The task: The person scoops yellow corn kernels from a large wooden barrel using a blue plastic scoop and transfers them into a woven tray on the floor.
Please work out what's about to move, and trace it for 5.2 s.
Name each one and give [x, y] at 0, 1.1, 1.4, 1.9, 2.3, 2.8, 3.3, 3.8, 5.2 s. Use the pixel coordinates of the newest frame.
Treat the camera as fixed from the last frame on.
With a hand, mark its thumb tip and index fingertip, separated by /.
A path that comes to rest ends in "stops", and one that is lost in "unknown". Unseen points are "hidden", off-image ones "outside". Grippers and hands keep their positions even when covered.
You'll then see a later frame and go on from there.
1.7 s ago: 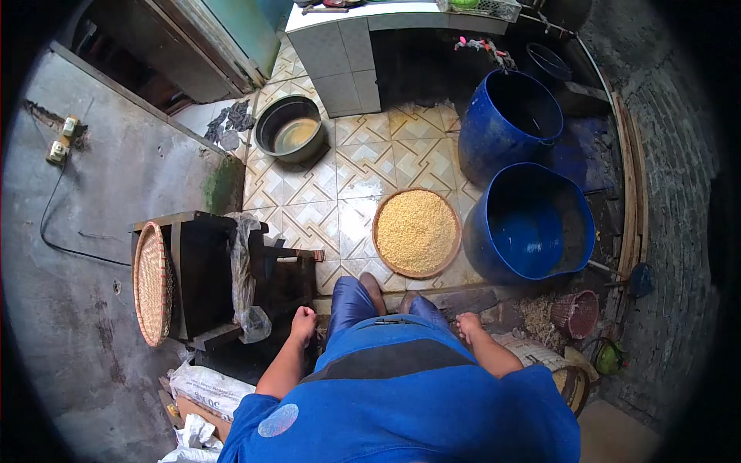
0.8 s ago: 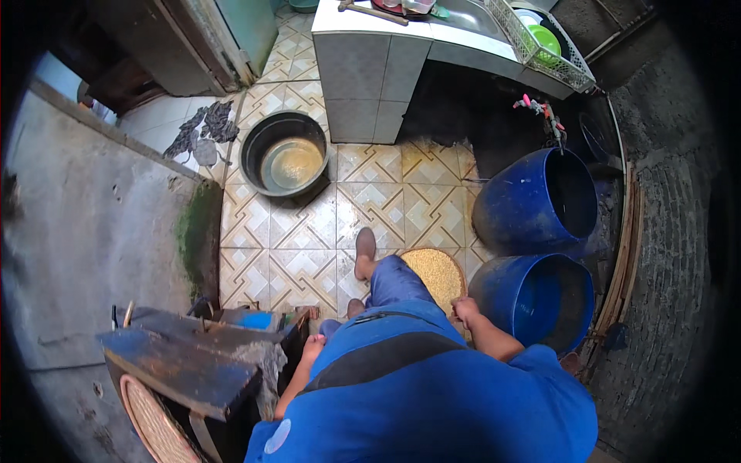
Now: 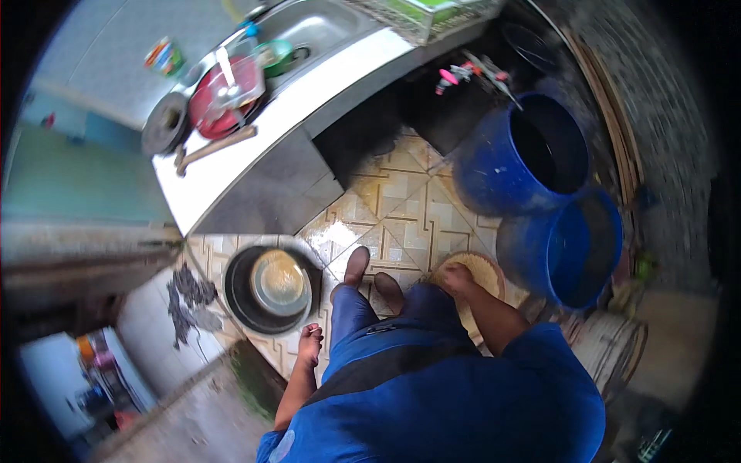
left hand: [320, 329]/[317, 326] [383, 300]/[383, 295] [393, 294]/[395, 288] [393, 292]/[396, 284] [392, 295]/[395, 290] [393, 293]/[395, 288] [395, 291]/[397, 286] stops
right hand: [442, 273]/[443, 273] [400, 249]/[403, 248] [405, 227]/[408, 224] [407, 222]/[409, 220] [406, 224]/[408, 223] [406, 226]/[408, 224] [404, 223]/[405, 222] [432, 257]/[437, 257] [396, 231]/[399, 228]

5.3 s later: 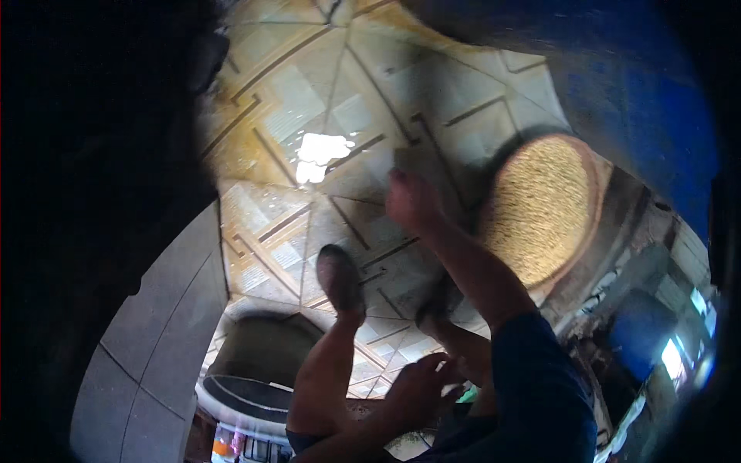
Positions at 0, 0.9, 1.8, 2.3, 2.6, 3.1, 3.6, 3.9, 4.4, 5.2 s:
round woven bamboo tray: [540, 212] [540, 212] [541, 207] [539, 205] [520, 224] [562, 300] [626, 384] hidden hidden hidden
left hand: [460, 389]/[459, 361] [399, 357]/[388, 339] [447, 207]/[433, 184] [450, 197]/[449, 186] [423, 207]/[416, 201] [400, 333]/[401, 296] outside/[489, 432] unknown
right hand: [399, 192]/[402, 181] [506, 330]/[506, 329] [549, 256]/[551, 254] [563, 250]/[553, 249] [543, 266]/[536, 262] [570, 321]/[558, 324] [616, 372]/[605, 370] [653, 397]/[643, 396] [690, 316]/[675, 315] [708, 248]/[699, 232]

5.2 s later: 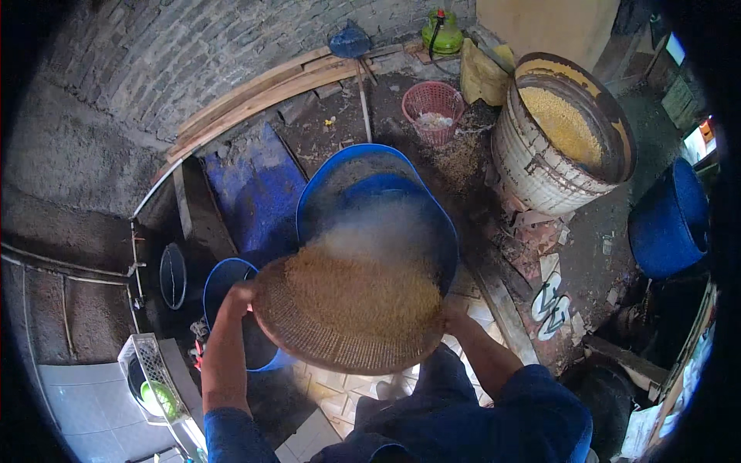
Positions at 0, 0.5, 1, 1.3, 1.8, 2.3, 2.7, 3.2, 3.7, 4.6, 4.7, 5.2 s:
round woven bamboo tray: [350, 315] [335, 301] [324, 274] [324, 311] [371, 330] [444, 385] [434, 388] [425, 353] [426, 346] stops
left hand: [258, 296]/[259, 300] [257, 243]/[262, 247] [235, 215]/[235, 216] [234, 243]/[236, 243] [247, 369]/[243, 342] [321, 422]/[324, 413] [323, 433]/[322, 426] [316, 445]/[314, 436] [335, 430]/[334, 423] [396, 412]/[390, 403] [423, 411]/[417, 398] [444, 368]/[437, 360]
right hand: [424, 307]/[420, 304] [424, 312]/[418, 316] [423, 314]/[413, 312] [413, 342]/[407, 339] [464, 373]/[461, 364] [490, 447]/[493, 439] [463, 429]/[465, 425] [454, 397]/[461, 390] [457, 436]/[462, 430] [498, 406]/[498, 407] [510, 399]/[509, 402] [537, 392]/[533, 395]

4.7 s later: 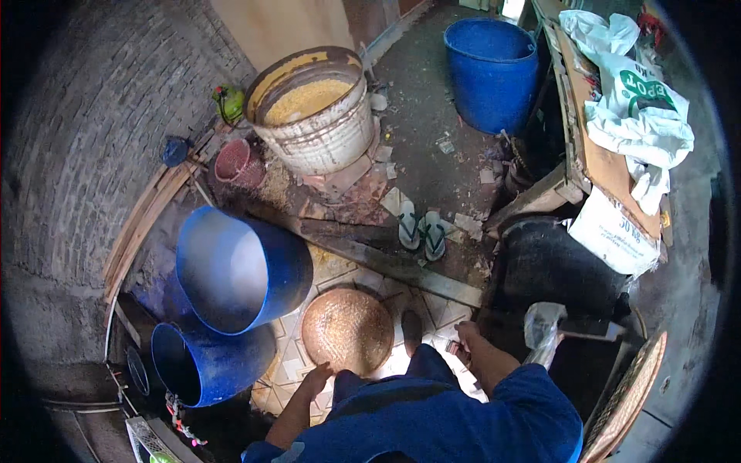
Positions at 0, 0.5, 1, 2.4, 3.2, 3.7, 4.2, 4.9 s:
blue plastic scoop: [337, 111] [337, 111] [337, 111] [337, 111] [344, 109] [341, 121] [336, 89] [314, 122]
left hand: [330, 372]/[327, 366] [334, 329]/[331, 327] [347, 276]/[347, 277] [375, 185]/[371, 197] [444, 255]/[441, 260] [446, 220]/[442, 234] [452, 215]/[443, 225] [434, 175]/[435, 193]
right hand: [451, 327]/[453, 330] [463, 303]/[462, 309] [496, 200]/[495, 203] [391, 80]/[392, 82] [344, 103]/[351, 103] [353, 133]/[358, 135] [352, 107]/[354, 107] [328, 137]/[328, 136]

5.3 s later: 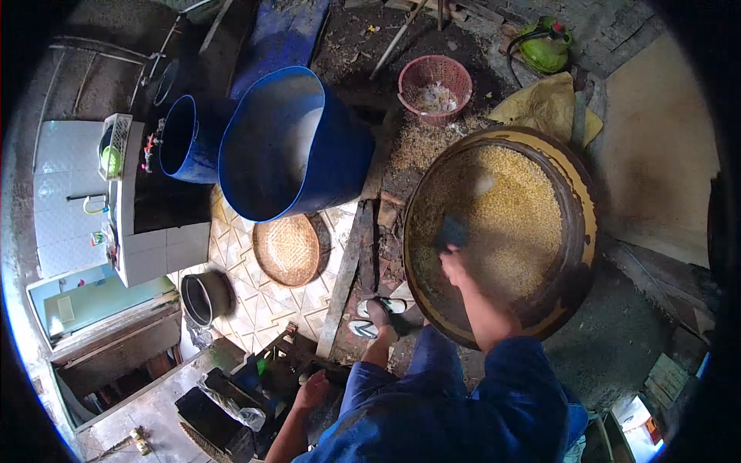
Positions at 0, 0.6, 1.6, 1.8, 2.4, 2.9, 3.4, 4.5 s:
blue plastic scoop: [454, 233] [464, 244] [312, 292] [279, 288] [256, 256] [218, 244] [183, 246] [520, 268]
left hand: [324, 382]/[322, 374] [325, 369]/[322, 359] [353, 392]/[356, 386] [364, 401]/[366, 396] [372, 417]/[376, 412] [367, 417]/[369, 412] [365, 410]/[366, 405] [309, 386]/[307, 377]
right hand: [442, 253]/[443, 249] [478, 283]/[478, 281] [364, 313]/[365, 309] [313, 295]/[317, 294] [271, 263]/[273, 253] [240, 256]/[242, 250] [227, 259]/[212, 252] [488, 286]/[493, 284]

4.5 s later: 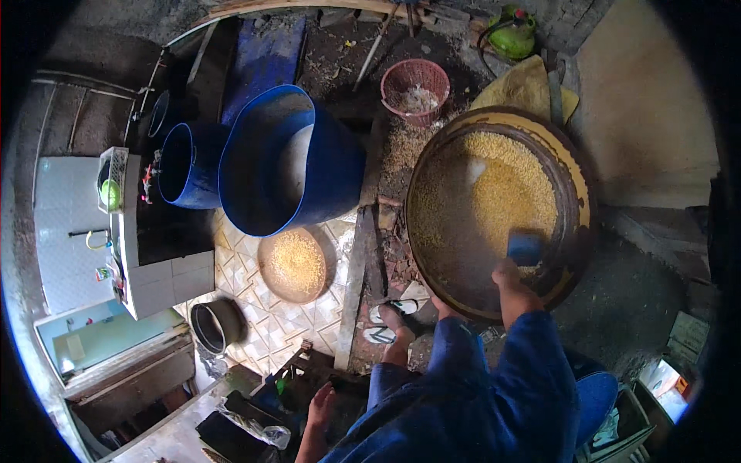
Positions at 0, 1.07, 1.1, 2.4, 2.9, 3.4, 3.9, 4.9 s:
blue plastic scoop: [524, 248] [451, 221] [451, 221] [282, 278] [244, 261] [197, 254] [254, 241] [531, 209]
left hand: [332, 393]/[329, 384] [353, 385]/[347, 378] [353, 386]/[347, 378] [360, 400]/[362, 395] [377, 408]/[379, 404] [366, 404]/[369, 398] [353, 395]/[356, 390] [344, 379]/[347, 371]
right hand: [497, 270]/[501, 269] [465, 254]/[468, 252] [468, 256]/[470, 255] [314, 295]/[315, 291] [260, 273]/[262, 266] [237, 266]/[227, 258] [295, 294]/[289, 273] [503, 211]/[505, 214]

